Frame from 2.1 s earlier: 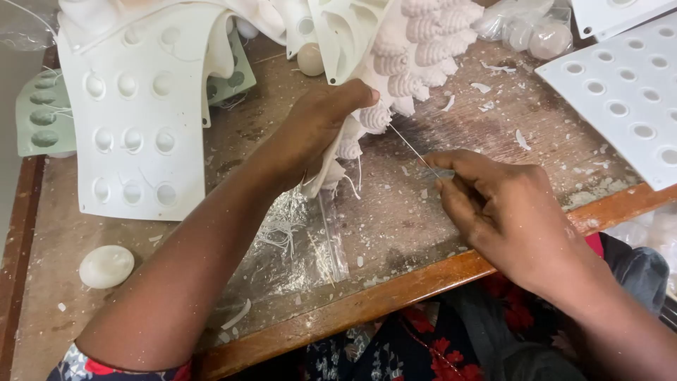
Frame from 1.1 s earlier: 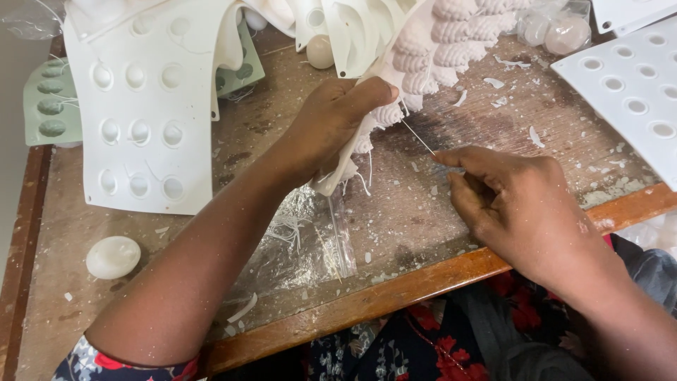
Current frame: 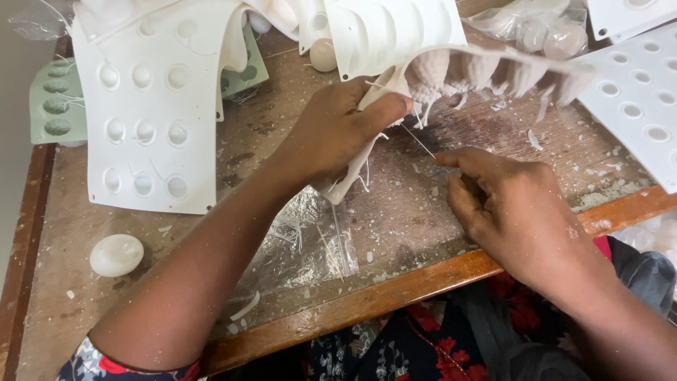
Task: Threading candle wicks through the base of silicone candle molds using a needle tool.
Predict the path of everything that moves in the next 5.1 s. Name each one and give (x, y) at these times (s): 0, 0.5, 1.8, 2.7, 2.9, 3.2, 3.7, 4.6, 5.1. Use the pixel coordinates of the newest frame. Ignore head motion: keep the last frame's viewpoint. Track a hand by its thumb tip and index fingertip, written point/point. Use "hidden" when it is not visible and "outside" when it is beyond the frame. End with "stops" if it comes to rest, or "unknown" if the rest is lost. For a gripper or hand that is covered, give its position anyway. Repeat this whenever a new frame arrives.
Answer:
pale pink silicone mold: (444, 85) (441, 72) (452, 79) (466, 98) (468, 99) (469, 101) (450, 114) (417, 135) (420, 138)
long metal needle: (419, 142) (419, 139) (417, 144) (424, 155) hidden hidden hidden hidden hidden
left hand: (402, 103)/(388, 115) (396, 97)/(388, 118) (405, 108)/(395, 106) (421, 122)/(378, 121) (425, 125)/(380, 121) (429, 141)/(392, 95) (411, 191)/(393, 130) (358, 177)/(380, 133) (401, 232)/(363, 119)
right hand: (448, 183)/(440, 159) (468, 185)/(447, 165) (451, 184)/(439, 162) (436, 170)/(439, 162) (432, 169)/(435, 164) (433, 171)/(441, 162) (427, 192)/(421, 188) (385, 127)/(384, 128) (386, 120)/(375, 119)

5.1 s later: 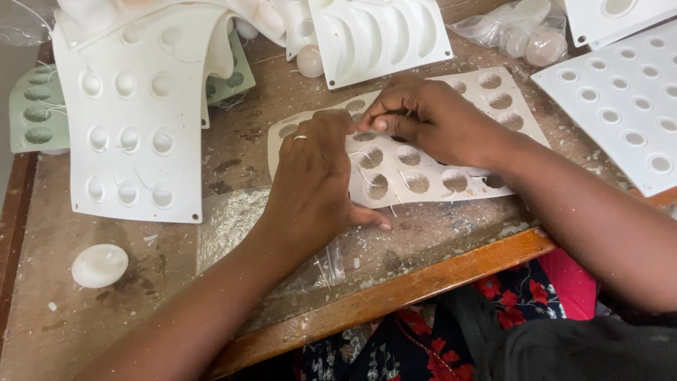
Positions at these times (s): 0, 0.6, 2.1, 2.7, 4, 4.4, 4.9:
pale pink silicone mold: (407, 143) (408, 144) (406, 150) (406, 150) (406, 150) (406, 150) (412, 116)
long metal needle: hidden hidden (362, 137) (367, 132) (369, 125) (408, 121) (387, 123)
left hand: (389, 235)/(351, 124) (366, 205)/(364, 131) (346, 246)/(364, 146) (352, 246)/(356, 148) (349, 157)/(343, 148) (377, 254)/(356, 159) (364, 136)/(348, 121)
right hand: (374, 125)/(364, 124) (364, 119)/(366, 125) (367, 126)/(373, 127) (376, 106)/(381, 107) (391, 88)/(400, 88) (412, 76)/(411, 78) (425, 178)/(419, 180)

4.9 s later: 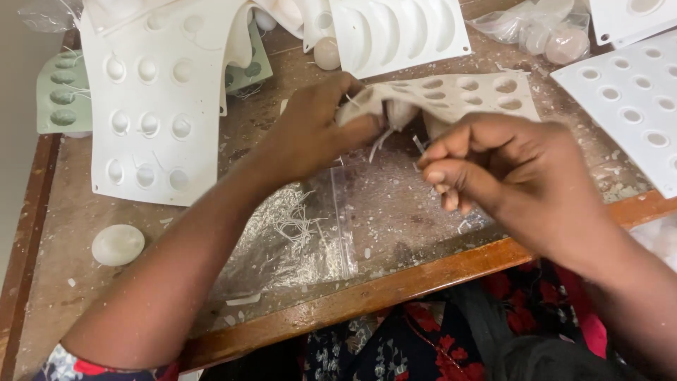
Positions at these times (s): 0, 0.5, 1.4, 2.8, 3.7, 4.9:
pale pink silicone mold: (428, 106) (433, 63) (434, 61) (456, 81) (442, 126) (421, 135)
long metal needle: (402, 114) (385, 116) (386, 112) (396, 128) hidden (392, 98)
short white wick: (419, 145) (416, 185) (415, 182) (405, 171) hidden hidden
left hand: (379, 125)/(363, 112) (379, 55)/(354, 89) (380, 57)/(346, 91) (394, 102)/(372, 72) (388, 166)/(384, 98) (384, 188)/(391, 133)
right hand: (440, 169)/(433, 171) (393, 135)/(395, 131) (394, 131)/(397, 127) (400, 148)/(402, 151) (435, 43)/(437, 36) (386, 76)/(384, 83)

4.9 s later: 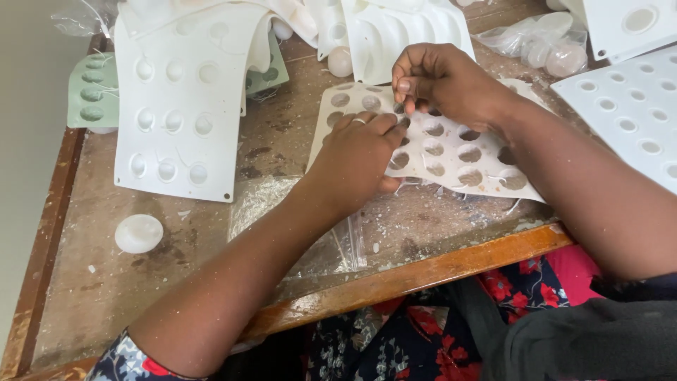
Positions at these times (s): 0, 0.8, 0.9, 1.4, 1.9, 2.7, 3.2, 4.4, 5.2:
long metal needle: (405, 104) (423, 69) (429, 70) (378, 68) (288, 93) (306, 138) hidden hidden hidden
short white wick: hidden hidden hidden hidden hidden (350, 164) (354, 136) (364, 127) (361, 144)
bunch of white wicks: (318, 212) (318, 212) (318, 212) (318, 212) (318, 212) (327, 190) (329, 195) stops
left hand: (395, 189)/(403, 137) (416, 182)/(400, 126) (409, 126)/(388, 98) (348, 60)/(346, 51) (287, 30)/(285, 41) (338, 167)/(337, 159) (326, 166)/(317, 142) (354, 104)/(355, 94) (352, 108)/(341, 101)
right hand: (399, 84)/(397, 90) (429, 31)/(430, 35) (436, 24)/(436, 35) (413, 73)/(409, 78) (333, 184)/(328, 174) (351, 153)/(360, 146) (374, 121)/(370, 118) (364, 108)/(365, 123) (383, 85)/(363, 102)

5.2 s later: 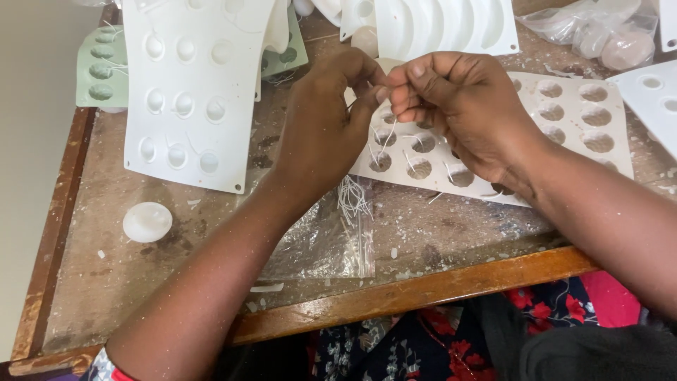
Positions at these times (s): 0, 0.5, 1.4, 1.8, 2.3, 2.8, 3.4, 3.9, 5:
long metal needle: hidden hidden hidden hidden hidden (370, 93) (375, 93) (377, 94) (388, 126)
short white wick: (388, 132) (380, 138) (369, 125) (382, 85) (384, 91) (402, 157) (405, 128) (406, 128) (390, 90)
left hand: (380, 91)/(368, 82) (400, 113)/(388, 113) (376, 94)/(372, 71) (395, 90)/(385, 84) (381, 85)/(392, 98) (381, 97)/(340, 17) (394, 98)/(348, 12) (393, 100)/(358, 12) (391, 90)/(387, 81)
right hand: (417, 65)/(393, 84) (424, 54)/(407, 71) (404, 82)/(401, 82) (392, 88)/(399, 92) (398, 88)/(397, 83) (398, 86)/(392, 84) (398, 91)/(386, 93) (399, 94)/(386, 97) (400, 89)/(398, 94)

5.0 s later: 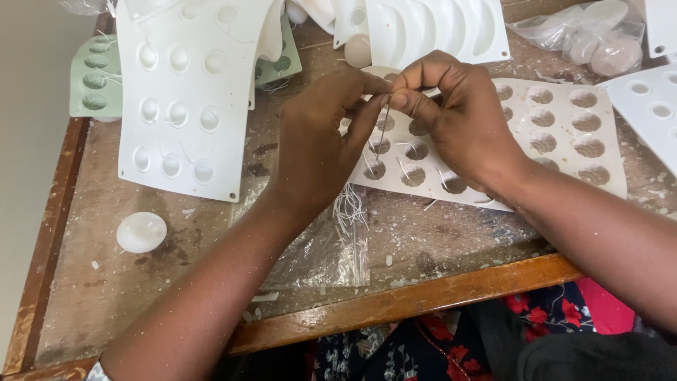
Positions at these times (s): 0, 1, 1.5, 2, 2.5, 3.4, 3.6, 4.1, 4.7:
long metal needle: (382, 132) (377, 135) (376, 143) (378, 119) (376, 115) (372, 131) (374, 137) (370, 140) (368, 138)
short white wick: (383, 97) (368, 97) (396, 118) (387, 98) (386, 95) (389, 88) (387, 95) (378, 97) (373, 100)
left hand: (383, 97)/(380, 89) (364, 91)/(365, 87) (385, 115)/(381, 109) (381, 111)/(380, 104) (382, 107)/(378, 106) (373, 91)/(371, 78) (380, 97)/(379, 88) (378, 99)/(369, 98) (371, 87)/(371, 91)
right hand: (392, 96)/(391, 101) (382, 102)/(378, 115) (398, 92)/(395, 99) (396, 93)/(395, 99) (396, 93)/(392, 100) (390, 96)/(387, 101) (387, 101)/(387, 105) (379, 109)/(380, 113) (377, 105)/(379, 107)

